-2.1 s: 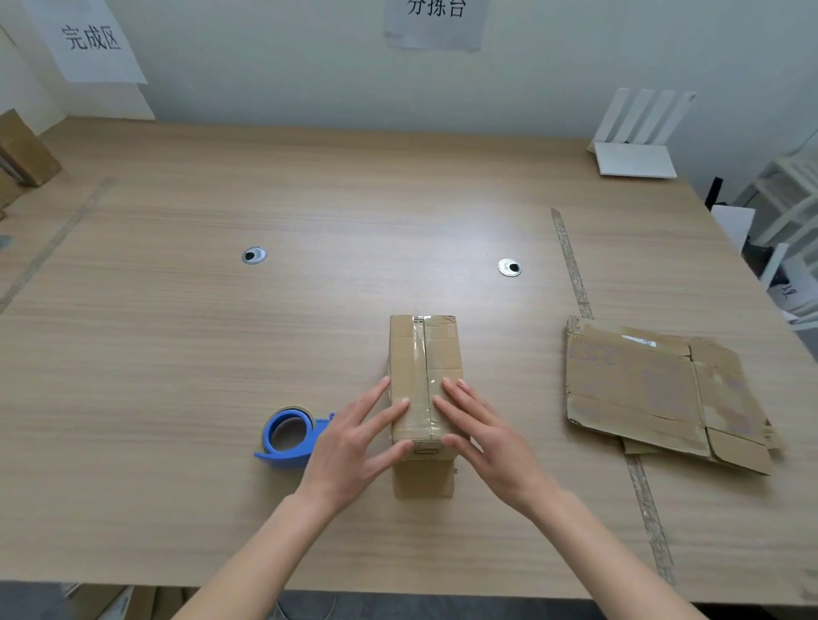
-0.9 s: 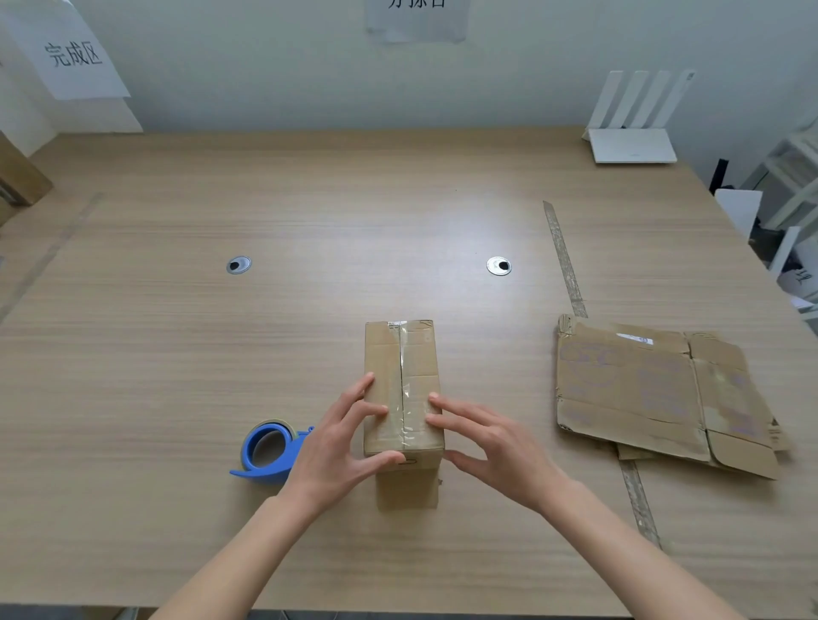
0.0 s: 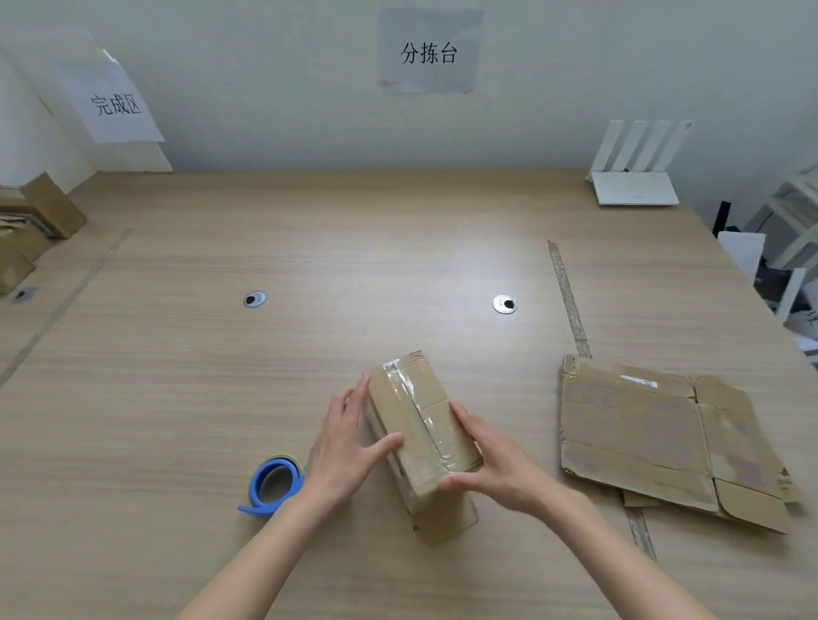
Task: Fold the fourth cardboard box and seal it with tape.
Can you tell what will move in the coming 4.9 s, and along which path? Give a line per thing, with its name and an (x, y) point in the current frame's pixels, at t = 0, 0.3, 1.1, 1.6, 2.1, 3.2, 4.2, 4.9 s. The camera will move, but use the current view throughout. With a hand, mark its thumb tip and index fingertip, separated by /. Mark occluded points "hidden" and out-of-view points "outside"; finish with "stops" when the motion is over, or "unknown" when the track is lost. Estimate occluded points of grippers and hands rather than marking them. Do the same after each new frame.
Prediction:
narrow cardboard box with black lettering: (423, 437) (421, 452) (438, 414) (429, 416) (421, 420) (425, 413) stops
blue tape dispenser: (275, 487) (275, 487) (275, 487) (275, 487) (285, 501) (252, 419) (314, 446) (330, 441)
left hand: (405, 439)/(370, 372) (417, 465)/(424, 385) (433, 429)/(419, 386) (404, 444)/(391, 400) (330, 521)/(314, 458) (300, 407)/(318, 368) (355, 436)/(367, 411) (369, 430)/(378, 400)
right hand: (436, 485)/(449, 397) (474, 450)/(446, 397) (427, 460)/(453, 381) (425, 460)/(446, 386) (406, 428)/(428, 371) (443, 396)/(443, 401) (472, 453)/(472, 459) (465, 449)/(472, 434)

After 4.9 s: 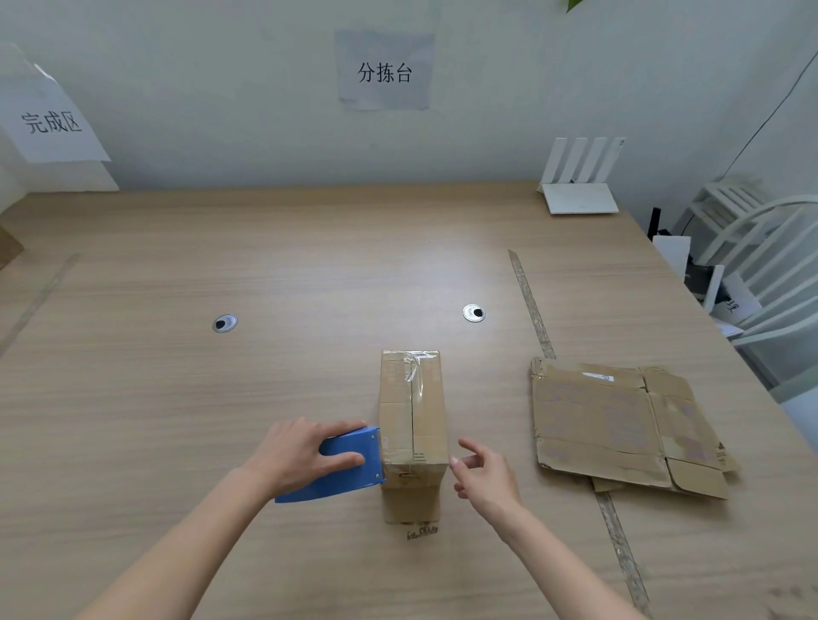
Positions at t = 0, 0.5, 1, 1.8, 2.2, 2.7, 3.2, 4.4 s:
blue tape dispenser: (329, 465) (317, 468) (315, 470) (300, 469) (291, 475) (274, 488) stops
left hand: (362, 449)/(368, 418) (352, 450)/(359, 422) (350, 452)/(352, 427) (317, 494)/(317, 453) (317, 473)/(314, 430) (385, 463)/(389, 425) (395, 459)/(393, 439) (385, 466)/(390, 434)
right hand: (452, 457)/(457, 441) (390, 442)/(411, 393) (391, 444)/(412, 394) (369, 472)/(406, 417) (365, 459)/(405, 390) (434, 456)/(422, 426) (433, 460)/(426, 427) (433, 469)/(421, 424)

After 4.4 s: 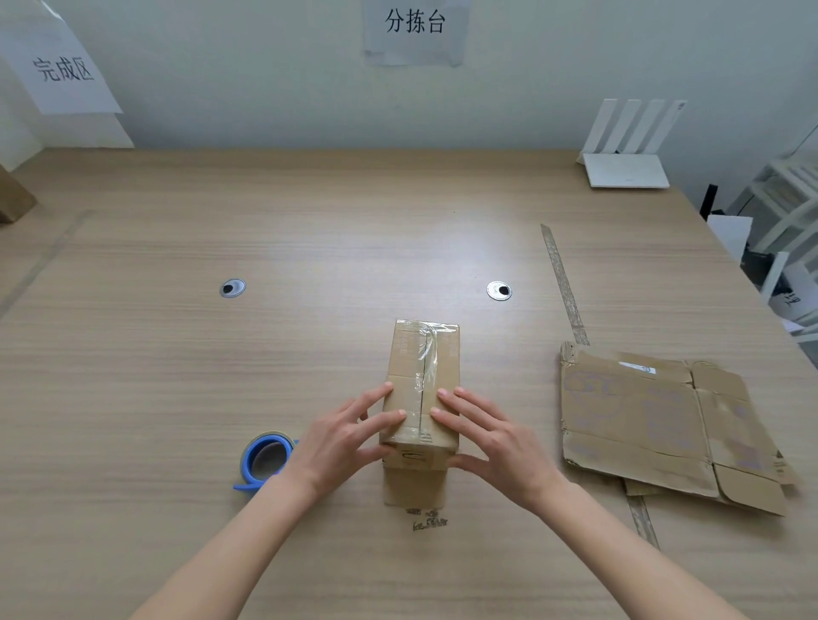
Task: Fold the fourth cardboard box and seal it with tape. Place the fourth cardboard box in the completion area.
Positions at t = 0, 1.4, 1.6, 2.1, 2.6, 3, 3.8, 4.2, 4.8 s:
narrow cardboard box with black lettering: (422, 403) outside outside outside outside outside outside outside outside
left hand: (393, 450)/(400, 415) outside outside unknown
right hand: (446, 458)/(435, 407) outside unknown

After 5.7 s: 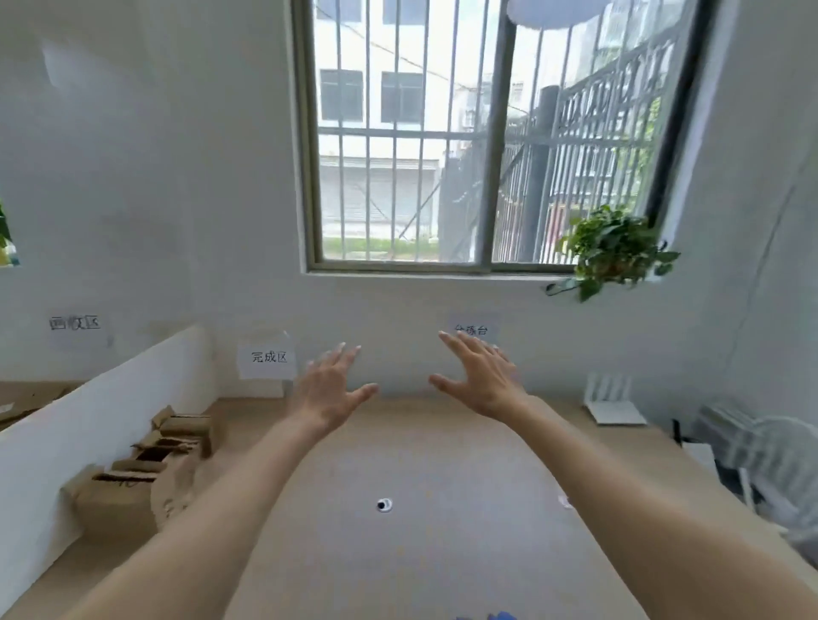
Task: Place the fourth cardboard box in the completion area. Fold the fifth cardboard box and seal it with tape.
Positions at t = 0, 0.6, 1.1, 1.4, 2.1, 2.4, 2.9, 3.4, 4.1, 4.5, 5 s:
brown cardboard box with white label scraps: hidden (722, 602) (722, 602) (722, 602) (721, 593) (712, 561) (655, 519) (621, 580) (619, 599) (614, 602) (605, 610)
left hand: (377, 383)/(356, 343) (730, 436)/(688, 388) (724, 497)/(688, 462) (695, 537)/(661, 507) (703, 576)/(647, 549) (689, 544)/(639, 515) (629, 498)/(591, 471) (601, 569)/(566, 542) (584, 591)/(574, 588) (576, 603)/(536, 560) (576, 618)/(559, 590)
right hand: (430, 374)/(444, 329) outside (800, 519)/(809, 492) (760, 556)/(770, 539) (740, 582)/(767, 568) (742, 549)/(761, 534) (692, 532)/(687, 481) (650, 604)/(638, 545) (654, 609)/(636, 580) (646, 605)/(652, 553) (637, 612)/(625, 584)

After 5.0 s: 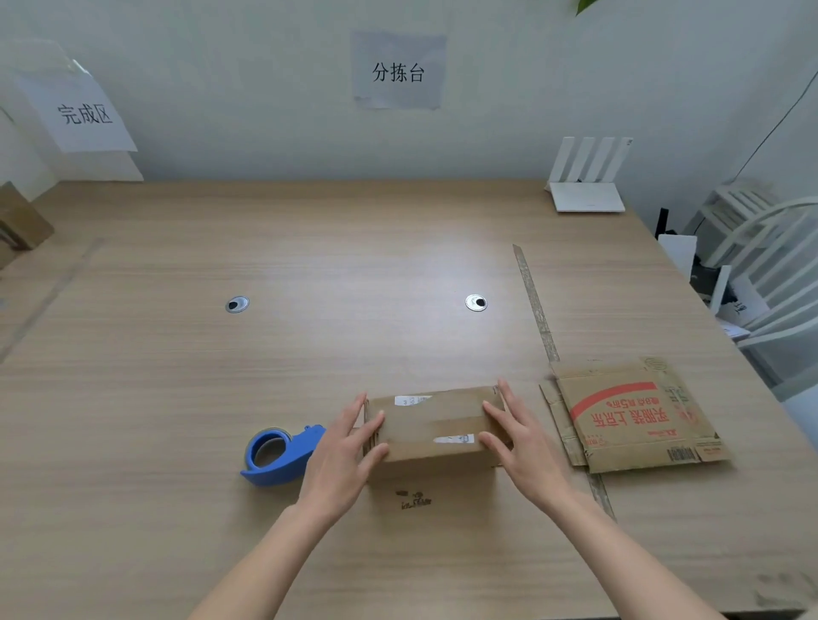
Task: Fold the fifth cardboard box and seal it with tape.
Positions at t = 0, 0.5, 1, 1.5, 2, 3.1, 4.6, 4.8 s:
blue tape dispenser: (281, 456) (281, 456) (289, 451) (286, 432) (414, 411) (413, 421) stops
brown cardboard box with white label scraps: (433, 432) (430, 421) (429, 422) (430, 423) (443, 431) (460, 423) stops
left hand: (387, 442)/(382, 407) (380, 426)/(382, 395) (321, 443)/(312, 408) (300, 434)/(291, 396) (438, 402)/(448, 362) (446, 413)/(459, 379) (454, 397)/(463, 367) (455, 396)/(463, 367)
right hand: (481, 433)/(483, 400) (483, 418)/(482, 390) (481, 419)/(477, 389) (482, 419)/(478, 389) (481, 422)/(481, 385) (478, 399)/(476, 400) (509, 408)/(506, 412) (504, 421)/(512, 413)

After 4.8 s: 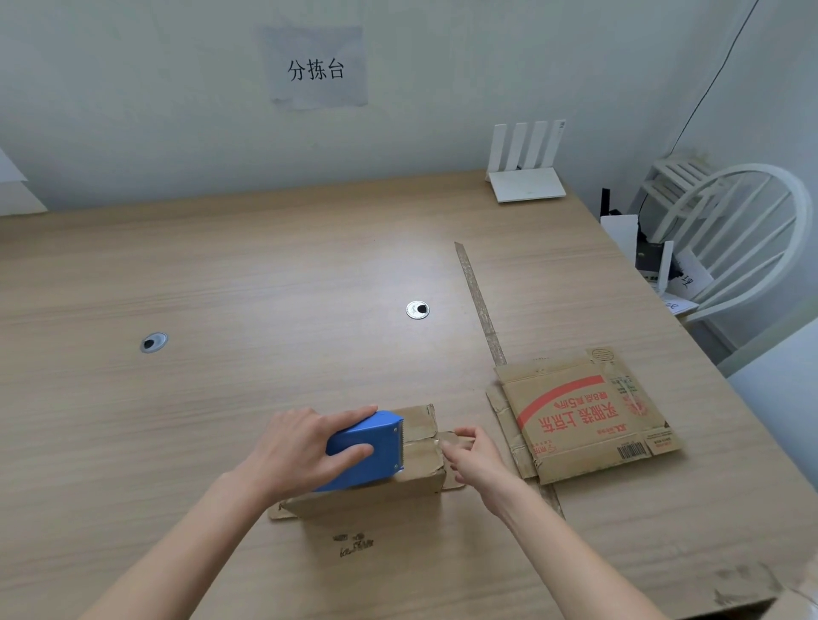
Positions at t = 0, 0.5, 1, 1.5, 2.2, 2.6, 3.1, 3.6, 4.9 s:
blue tape dispenser: (354, 453) (330, 448) (228, 474) (185, 492) (195, 497) (164, 498) (189, 507) (184, 502) (168, 523)
brown cardboard box with white label scraps: (377, 465) (369, 464) (353, 463) (347, 467) (339, 468) (338, 468) (337, 469) (346, 468) (369, 475)
left hand: (364, 438)/(378, 399) (352, 425)/(363, 394) (262, 449)/(282, 434) (223, 468)/(240, 453) (234, 471)/(249, 457) (208, 471)/(228, 457) (238, 479)/(217, 482) (212, 486)/(211, 454) (292, 461)/(288, 414)
right hand: (442, 444)/(452, 433) (415, 484)/(410, 395) (413, 487)/(405, 394) (411, 488)/(402, 396) (275, 460)/(305, 404) (276, 467)/(303, 418) (273, 468)/(301, 421) (280, 462)/(308, 429) (386, 449)/(381, 402)

